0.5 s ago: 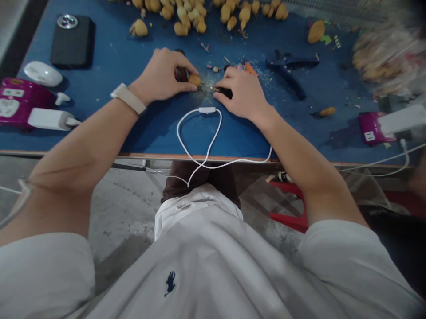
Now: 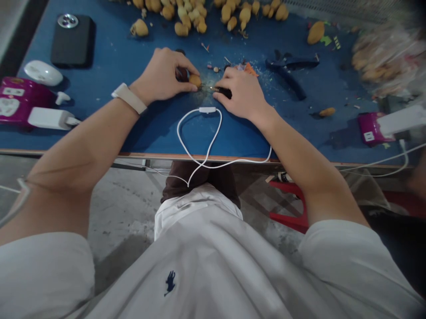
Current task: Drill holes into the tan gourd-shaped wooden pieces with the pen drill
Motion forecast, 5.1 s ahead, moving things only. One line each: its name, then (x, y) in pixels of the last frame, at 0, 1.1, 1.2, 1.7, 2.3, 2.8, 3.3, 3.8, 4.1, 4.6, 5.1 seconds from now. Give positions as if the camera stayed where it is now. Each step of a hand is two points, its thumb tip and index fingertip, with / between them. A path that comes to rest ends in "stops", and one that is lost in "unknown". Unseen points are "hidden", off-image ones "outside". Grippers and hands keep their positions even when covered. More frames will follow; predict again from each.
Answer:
right hand: (203, 95)/(206, 93) (204, 89)/(206, 92) (204, 89)/(207, 92) (206, 89)/(210, 95) (209, 87)/(211, 92) (204, 92)/(209, 93) stops

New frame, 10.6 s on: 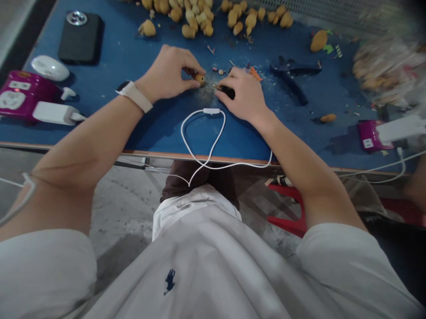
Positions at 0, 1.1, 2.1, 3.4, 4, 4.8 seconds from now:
right hand: (207, 90)/(213, 93) (205, 95)/(214, 93) (208, 86)/(213, 93) (209, 93)/(211, 103) stops

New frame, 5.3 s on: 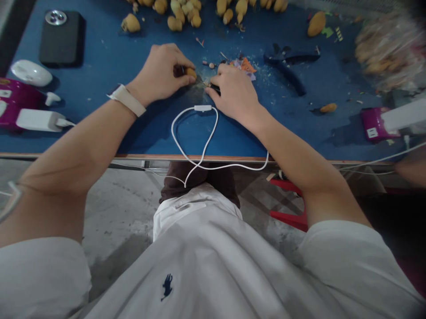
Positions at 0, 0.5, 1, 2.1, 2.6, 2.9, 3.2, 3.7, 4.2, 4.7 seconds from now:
black pen drill: (215, 88) (215, 87) (216, 88) (216, 88) (216, 88) (218, 85) (220, 85) (222, 76) (220, 79) (230, 75)
left hand: (195, 82)/(200, 76) (196, 82)/(199, 78) (196, 81)/(198, 77) (199, 74)/(197, 73) (196, 73)/(201, 68) (202, 74)/(198, 66) (203, 71)/(195, 70) (196, 70)/(190, 64) (198, 73)/(199, 63) (207, 115)/(201, 111)
right hand: (196, 91)/(199, 97) (199, 89)/(201, 96) (200, 89)/(200, 96) (195, 92)/(211, 95) (196, 94)/(213, 96) (192, 91)/(208, 96) (193, 88)/(210, 94) (201, 75)/(213, 78) (197, 86)/(208, 88) (207, 79)/(217, 80)

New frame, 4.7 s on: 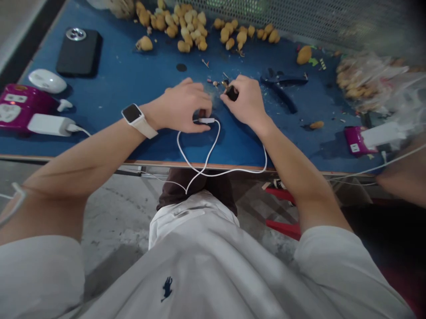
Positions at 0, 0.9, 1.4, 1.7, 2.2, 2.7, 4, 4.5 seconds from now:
tan gourd-shaped wooden piece: hidden hidden (198, 85) (197, 85) (198, 86) (199, 90) (174, 105) (178, 101)
black pen drill: (232, 92) (226, 99) (227, 99) (228, 98) (228, 98) (226, 101) (230, 100) (231, 101)
left hand: (210, 126)/(204, 122) (211, 96)/(208, 102) (209, 89)/(211, 89) (209, 89)/(208, 93) (208, 89)/(210, 90) (212, 94)/(213, 97) (188, 117)/(181, 115) (190, 108)/(188, 102)
right hand: (211, 95)/(220, 95) (204, 106)/(214, 104) (207, 104)/(217, 103) (209, 103)/(218, 103) (209, 103)/(220, 104) (206, 108)/(218, 105) (203, 120)/(219, 108) (205, 118)/(225, 111)

